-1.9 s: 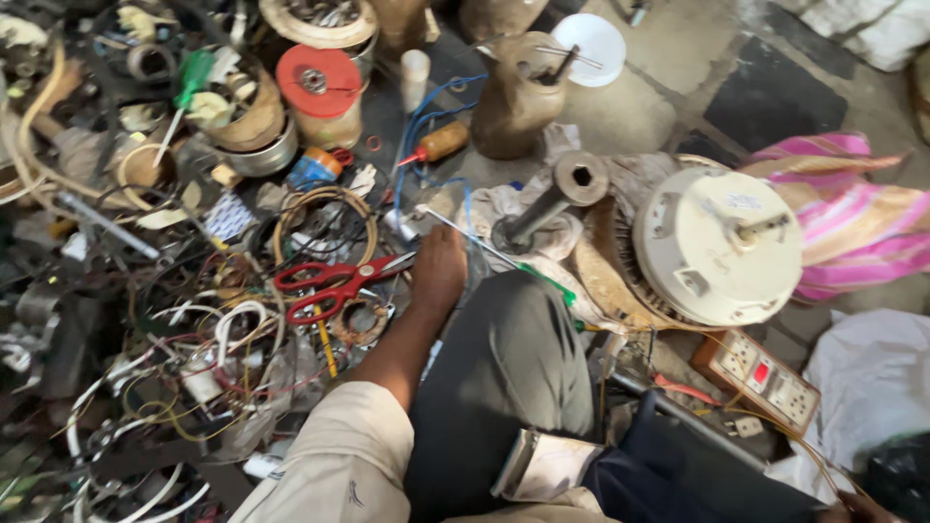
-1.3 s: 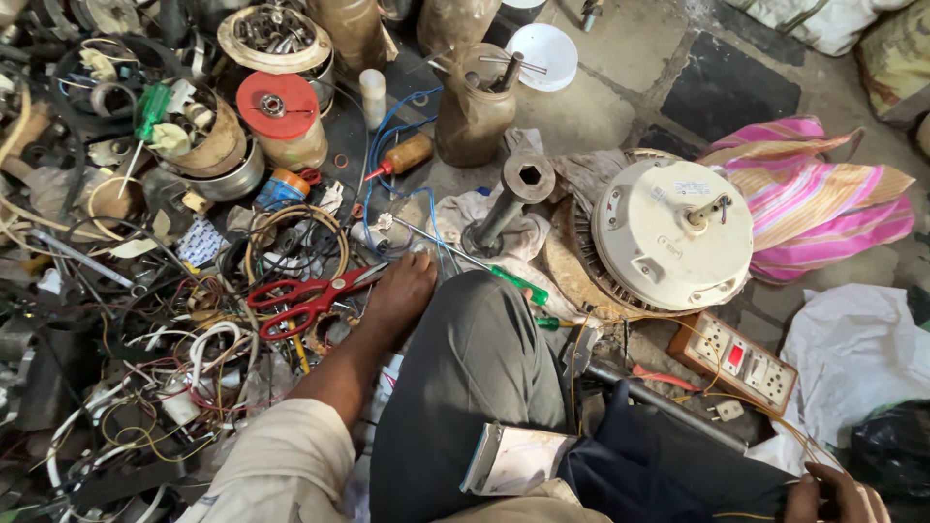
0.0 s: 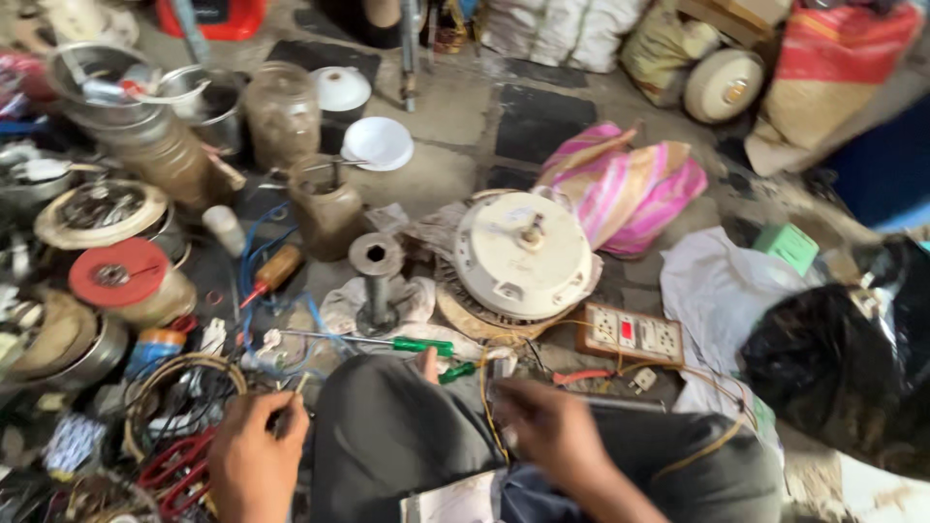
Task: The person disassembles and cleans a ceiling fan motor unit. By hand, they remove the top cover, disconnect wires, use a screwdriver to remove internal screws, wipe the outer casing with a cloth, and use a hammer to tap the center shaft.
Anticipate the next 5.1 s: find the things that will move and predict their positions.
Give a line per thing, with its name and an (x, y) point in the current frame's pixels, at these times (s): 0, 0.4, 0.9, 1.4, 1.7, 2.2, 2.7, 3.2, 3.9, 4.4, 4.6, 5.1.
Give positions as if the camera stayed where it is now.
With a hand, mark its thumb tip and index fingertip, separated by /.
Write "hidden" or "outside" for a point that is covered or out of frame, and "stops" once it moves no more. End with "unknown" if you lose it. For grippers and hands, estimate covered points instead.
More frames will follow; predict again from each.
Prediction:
small metal screw: (301, 384) (503, 319) hidden hidden hidden hidden hidden hidden hidden hidden hidden hidden
small metal screw: hidden (506, 321) (590, 218) (581, 224) stops
left hand: (305, 403)/(292, 403) (497, 337)/(492, 323) (488, 174)/(488, 163) (481, 175)/(477, 168) (484, 182)/(483, 171) (486, 186)/(487, 173) (486, 185)/(487, 172) (486, 186)/(488, 172) (488, 187)/(489, 174) (470, 175)/(472, 164) (476, 179)/(476, 172) (480, 185)/(478, 178)
right hand: (507, 409)/(509, 382) (516, 328)/(516, 317) (601, 220)/(602, 209) (590, 229)/(587, 215) (589, 233)/(583, 220) (583, 229)/(582, 220) (583, 229)/(582, 220) (583, 231)/(583, 220) stops

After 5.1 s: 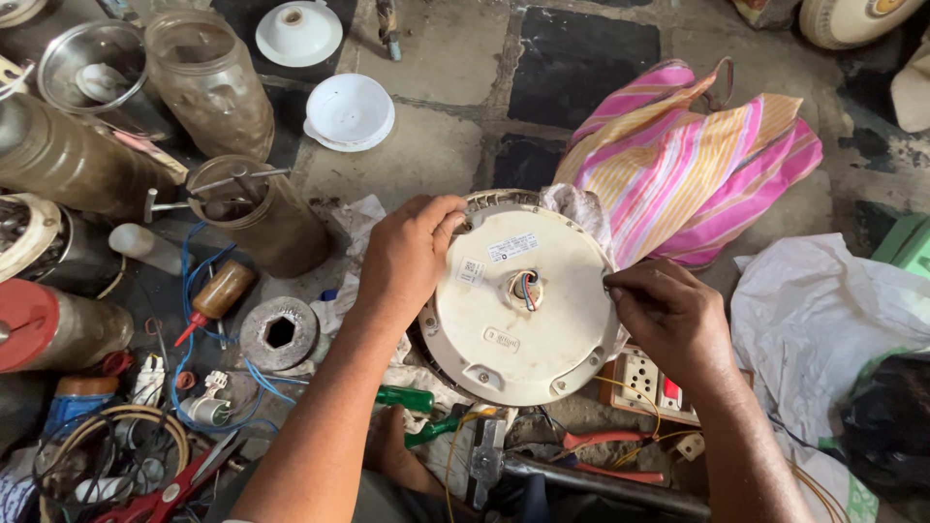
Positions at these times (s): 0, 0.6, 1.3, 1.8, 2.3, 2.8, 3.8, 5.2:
green-handled screwdriver with yellow shaft: (436, 429) (436, 429) (436, 429) (436, 429) (436, 429) (414, 445) (649, 266) (527, 168)
left hand: (460, 217)/(459, 206) (460, 212)/(458, 202) (454, 233)/(473, 213) (460, 227)/(460, 218) (465, 229)/(462, 222) (460, 231)/(461, 222) (451, 230)/(471, 210) (437, 253)/(479, 210)
right hand: (620, 295)/(618, 277) (614, 291)/(617, 277) (614, 290)/(621, 267) (627, 283)/(634, 264) (633, 280)/(640, 267) (434, 488)/(415, 466) (629, 292)/(708, 243) (524, 166)/(538, 117)

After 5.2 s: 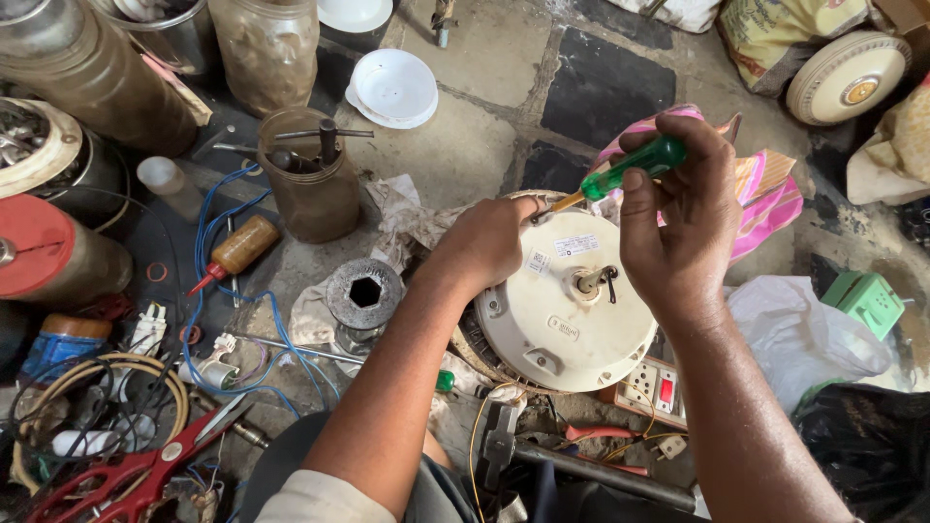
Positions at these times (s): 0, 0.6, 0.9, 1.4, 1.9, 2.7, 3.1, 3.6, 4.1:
left hand: (499, 239)/(541, 207) (499, 237)/(538, 208) (495, 233)/(523, 188) (498, 233)/(524, 192) (502, 235)/(527, 192) stops
right hand: (633, 175)/(666, 136) (615, 167)/(642, 123) (600, 164)/(628, 103) (605, 166)/(643, 92) (600, 175)/(639, 96) (603, 169)/(636, 94) (604, 167)/(638, 92) (600, 170)/(639, 94) (607, 178)/(658, 94)

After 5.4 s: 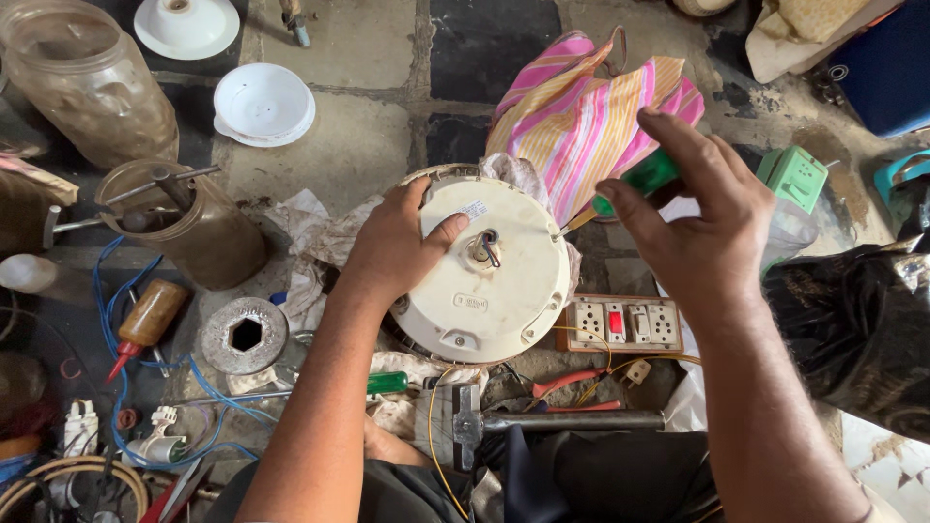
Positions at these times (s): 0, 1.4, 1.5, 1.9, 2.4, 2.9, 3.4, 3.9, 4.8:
green-handled screwdriver with yellow shaft: (620, 193) (634, 193) (637, 186) (654, 184) (738, 305) (652, 306) (633, 312) (618, 316) (613, 308)
left hand: (464, 221)/(429, 177) (473, 220)/(440, 174) (473, 221)/(441, 173) (464, 216)/(434, 172) (437, 226)/(385, 203) (435, 205)/(401, 198) stops
right hand: (618, 183)/(661, 99) (617, 177)/(651, 108) (617, 177)/(657, 105) (641, 167)/(704, 129) (732, 260)/(822, 231) (651, 274)/(711, 214) (626, 278)/(686, 211) (615, 278)/(663, 210) (612, 282)/(650, 216)

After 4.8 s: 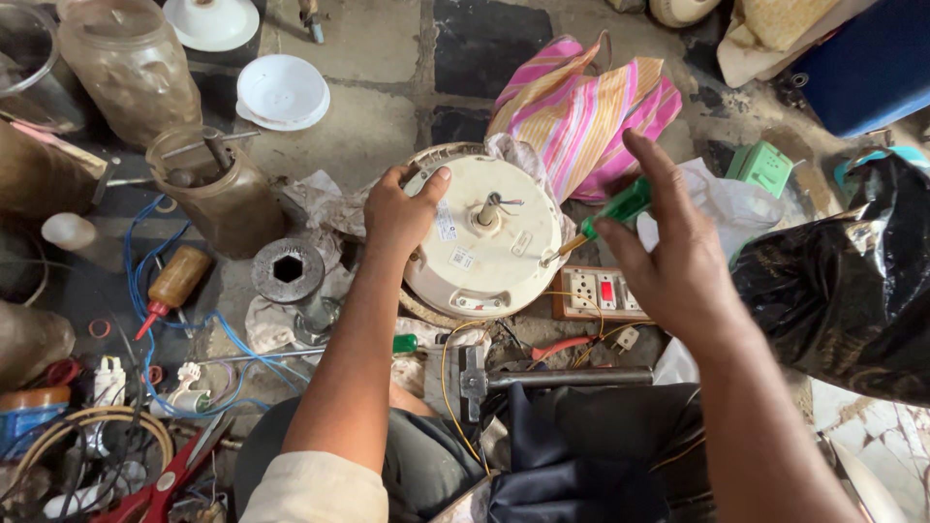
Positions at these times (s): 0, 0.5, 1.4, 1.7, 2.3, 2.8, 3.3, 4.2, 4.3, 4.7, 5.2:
cream ceiling fan motor: (484, 235) (483, 235) (482, 232) (480, 234) (473, 241) (489, 234) (462, 227) (478, 210) (494, 199) (366, 212) (430, 209)
green-handled screwdriver with yellow shaft: (603, 219) (598, 223) (596, 223) (600, 231) (545, 323) (507, 386) stops
dark blue cloth: (564, 458) (564, 458) (564, 458) (564, 458) (564, 458) (554, 456) (648, 363) (558, 170) (559, 254) (452, 274) (442, 255)
left hand: (446, 175)/(412, 173) (446, 173)/(411, 172) (446, 172)/(411, 169) (446, 173)/(412, 170) (489, 239)/(443, 159) (507, 214)/(499, 191) (482, 189)/(422, 135) (414, 203)/(452, 186) (409, 211)/(445, 194) (434, 232)/(465, 216) (460, 233)/(486, 218)
right hand: (604, 222)/(634, 163) (597, 229)/(616, 168) (583, 220)/(615, 166) (592, 224)/(622, 168) (562, 415)/(537, 390) outside/(509, 476) (717, 405)/(704, 376) (552, 201)/(547, 163) (525, 291)/(542, 235) (453, 323)/(464, 275) (480, 191)/(504, 217)

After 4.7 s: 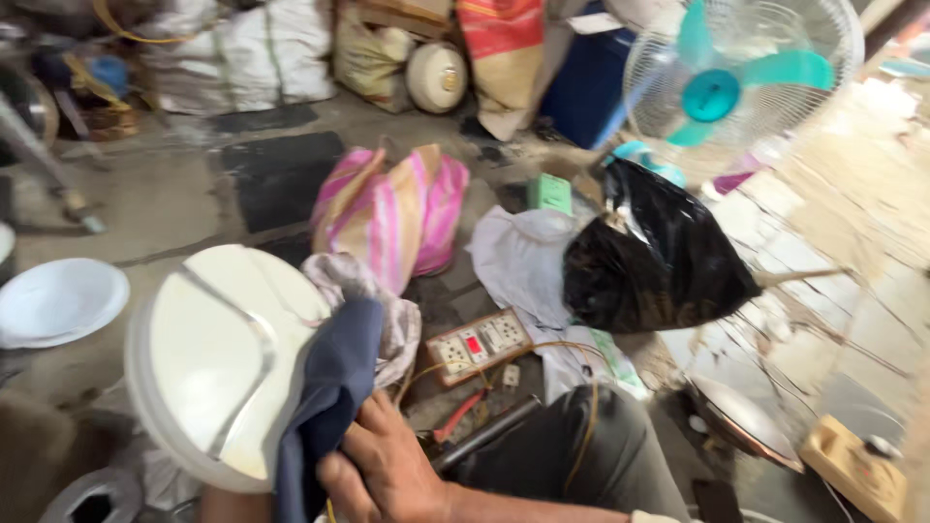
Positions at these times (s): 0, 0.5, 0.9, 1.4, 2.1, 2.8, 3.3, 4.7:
cream ceiling fan motor: (232, 366) (298, 340) (274, 346) (316, 340) (334, 354) (338, 353) (330, 353) (351, 354)
dark blue cloth: (328, 400) (322, 384) (330, 342) (365, 356) (370, 424) (373, 413) (367, 495) (342, 461)
left hand: (307, 361)/(340, 333) (333, 354)/(360, 328) (343, 349)/(369, 322) (290, 346)/(317, 315) (308, 336)/(329, 304) (322, 337)/(337, 305) (329, 343)/(342, 310) (313, 346)/(336, 291)
right hand: (334, 451)/(330, 401) (320, 321)/(353, 335) (348, 292)/(363, 294) (392, 356)/(386, 335) (381, 432)/(363, 403) (396, 423)/(372, 392) (404, 502)/(388, 461) (363, 489)/(369, 401)

